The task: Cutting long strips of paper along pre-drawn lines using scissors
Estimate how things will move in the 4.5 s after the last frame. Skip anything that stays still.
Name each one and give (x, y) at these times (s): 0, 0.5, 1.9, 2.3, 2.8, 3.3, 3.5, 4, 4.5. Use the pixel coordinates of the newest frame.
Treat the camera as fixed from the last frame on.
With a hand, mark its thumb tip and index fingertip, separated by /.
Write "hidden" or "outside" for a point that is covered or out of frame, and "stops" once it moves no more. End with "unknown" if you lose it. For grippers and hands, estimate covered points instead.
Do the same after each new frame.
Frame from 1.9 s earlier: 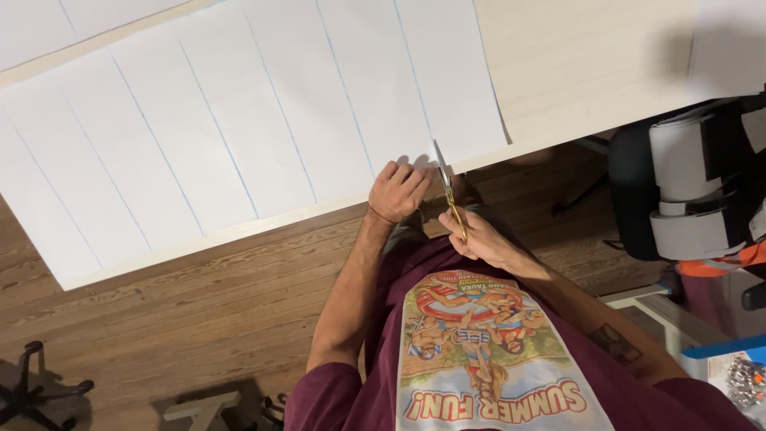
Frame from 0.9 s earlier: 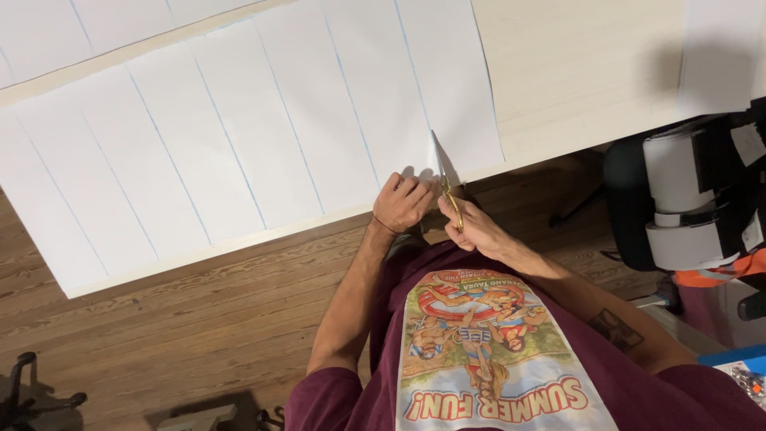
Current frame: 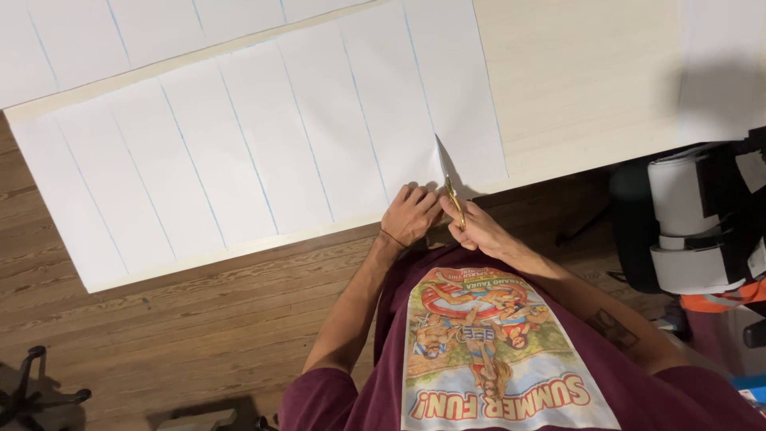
gold-handled scissors: (449, 183) (444, 168) (431, 114) (427, 97) (421, 72) (417, 54) (416, 48) (412, 41) (476, 108)
white paper sheet with blue lines: (263, 144) (263, 143) (267, 143) (267, 145) (267, 145) (268, 147) (267, 147) (267, 150) (241, 150)
left hand: (443, 205)/(439, 203) (441, 206)/(441, 203) (443, 204)/(449, 197) (442, 203)/(452, 192) (440, 204)/(453, 191) (441, 207)/(450, 198) (442, 209)/(449, 199) (441, 210)/(449, 201) (454, 210)/(453, 207)
right hand: (444, 197)/(433, 210) (439, 181)/(438, 202) (425, 128)/(432, 148) (420, 110)/(428, 132) (413, 84)/(422, 108) (408, 62)/(417, 88) (407, 56)/(415, 82) (402, 44)/(414, 75) (472, 124)/(462, 151)

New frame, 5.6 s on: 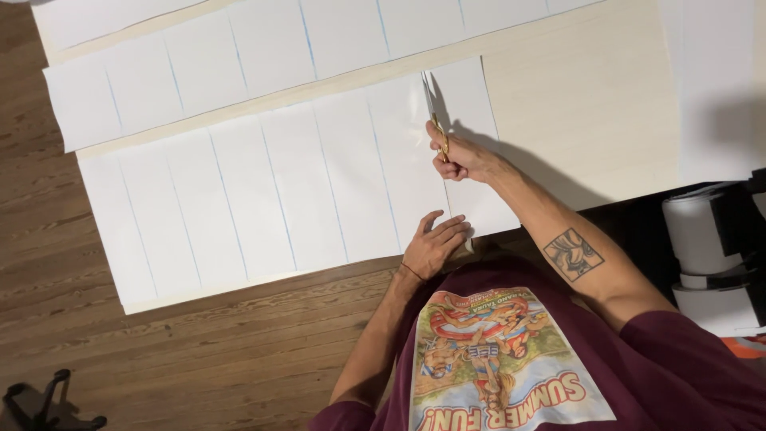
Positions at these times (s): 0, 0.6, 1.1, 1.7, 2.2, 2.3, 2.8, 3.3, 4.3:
gold-handled scissors: (434, 119) (437, 104) (562, 154) (762, 114) outside (765, 133) outside (756, 65) (416, 262)
cut white paper strip: (475, 141) (475, 141) (481, 146) (633, 118) (699, 86) (691, 90) (697, 88) (704, 106) (704, 106)
left hand: (466, 239)/(467, 236) (470, 238)/(467, 234) (499, 228)/(494, 227) (599, 124)/(576, 111) (659, 88)/(657, 46) (660, 91)/(655, 53) (604, 168)/(599, 142) (388, 265)/(381, 227) (374, 235)/(374, 233)
right hand: (428, 121)/(434, 149) (430, 107)/(431, 133) (528, 186)/(560, 184) (703, 160)/(735, 143) (733, 161)/(749, 158) (738, 156)/(760, 159) (755, 67)/outside (704, 83)/(704, 93) (413, 278)/(416, 293)

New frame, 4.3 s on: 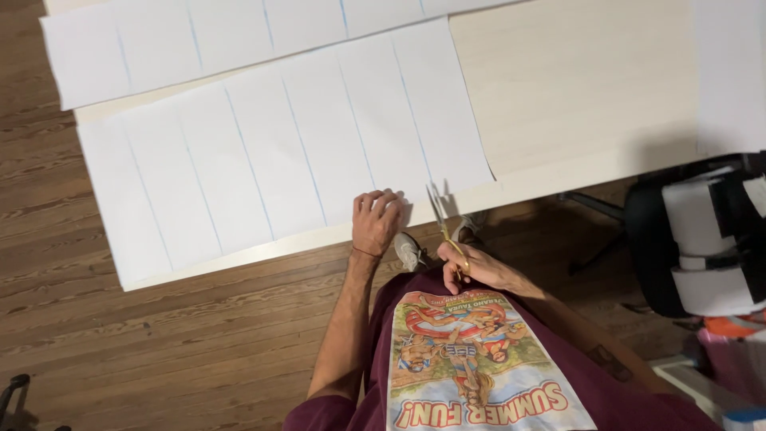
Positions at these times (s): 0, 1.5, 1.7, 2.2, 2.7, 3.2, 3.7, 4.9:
gold-handled scissors: (445, 231) (447, 225) (447, 226) (445, 225) (444, 217) (440, 208) (439, 196) (437, 176)
left hand: (399, 206)/(400, 203) (431, 200)/(431, 202) (431, 200)/(430, 202) (431, 203)/(431, 203) (432, 205)/(433, 203) (432, 208)/(432, 208) (432, 209)/(430, 211) (432, 214)/(438, 206)
right hand: (443, 246)/(444, 264) (448, 242)/(438, 257) (447, 242)/(437, 258) (443, 241)/(441, 255) (443, 230)/(435, 245) (440, 218)/(430, 232) (436, 206)/(430, 224) (432, 185)/(429, 207)

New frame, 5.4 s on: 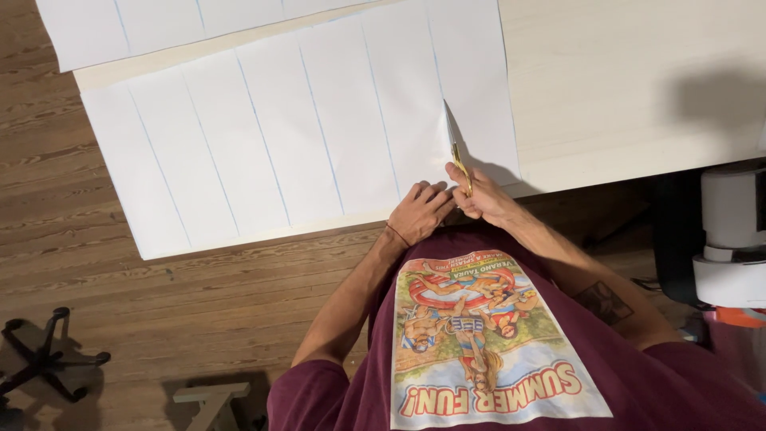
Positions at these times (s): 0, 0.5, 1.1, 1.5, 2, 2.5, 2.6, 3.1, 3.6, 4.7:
gold-handled scissors: (455, 150) (452, 131) (448, 107) (443, 86) (440, 60) (438, 45) (442, 46) (460, 83) (444, 226) (412, 239)
white paper sheet with blue lines: (311, 132) (309, 127) (311, 127) (310, 124) (312, 124) (310, 129) (279, 131) (282, 129) (285, 128) (268, 145)
left hand: (448, 207)/(460, 197) (453, 208)/(462, 195) (453, 208)/(465, 193) (453, 205)/(465, 192) (451, 205)/(466, 191) (449, 209)/(462, 199) (448, 211)/(460, 203) (452, 212)/(464, 201) (384, 211)/(379, 192) (392, 210)/(395, 207)
right hand: (450, 161)/(448, 181) (446, 143)/(446, 163) (442, 115)/(442, 138) (437, 95)/(439, 119) (434, 68)/(435, 94) (430, 53)/(435, 79) (433, 52)/(438, 80) (465, 92)/(452, 119) (454, 237)/(461, 256) (407, 251)/(408, 269)

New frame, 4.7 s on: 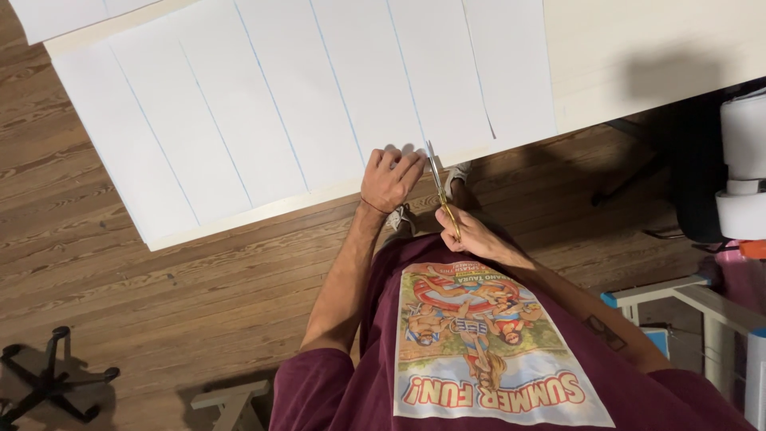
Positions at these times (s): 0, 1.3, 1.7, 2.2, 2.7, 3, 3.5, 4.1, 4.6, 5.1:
gold-handled scissors: (442, 194) (433, 176) (430, 167) (430, 159) (426, 149) (426, 146) (423, 137) (416, 115) (411, 90) (404, 71)
right hand: (438, 208)/(440, 228) (428, 192)/(428, 209) (425, 183)/(422, 197) (426, 168)/(423, 188) (419, 154)/(415, 176) (418, 156)/(416, 176) (415, 146)/(416, 167) (410, 127)/(412, 148) (402, 102)/(408, 125) (396, 84)/(403, 108)

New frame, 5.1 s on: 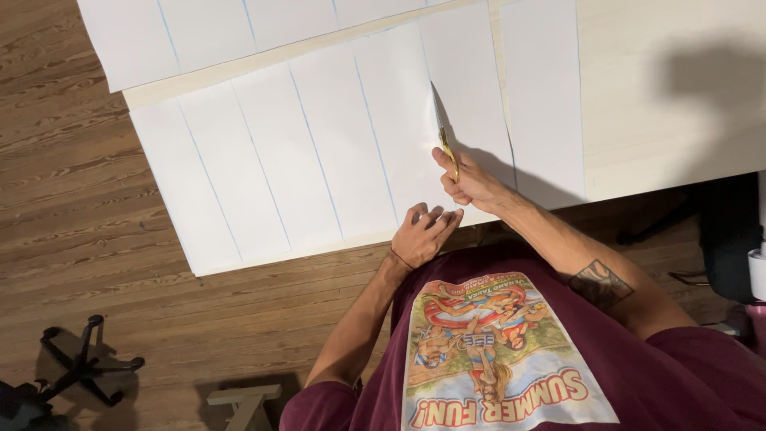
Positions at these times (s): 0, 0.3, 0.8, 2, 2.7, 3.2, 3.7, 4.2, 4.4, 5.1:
gold-handled scissors: (443, 134) (440, 122) (435, 103) (431, 59) (563, 125) (598, 144) (623, 136) (518, 201) (448, 239) (415, 246)
white paper sheet with blue lines: (317, 148) (318, 147) (318, 149) (292, 155) (307, 158) (307, 158) (307, 158) (304, 161) (299, 162) (287, 170)
cut white paper strip: hidden hidden hidden (475, 110) (473, 110) (522, 87) (558, 94) (559, 110) stops
left hand: (447, 227)/(460, 216) (446, 226)/(461, 215) (448, 227)/(461, 216) (451, 228)/(462, 218) (474, 211)/(468, 214) (532, 206)/(531, 206) (551, 202)/(544, 202) (411, 231)/(404, 217) (390, 229)/(380, 218) (392, 222)/(392, 221)
right hand: (435, 147)/(439, 166) (431, 134)/(437, 154) (426, 112)/(434, 134) (423, 69)/(426, 95) (537, 155)/(549, 156) (571, 163)/(583, 151) (586, 166)/(609, 156) (532, 220)/(522, 244) (459, 254)/(462, 272) (410, 265)/(415, 277)

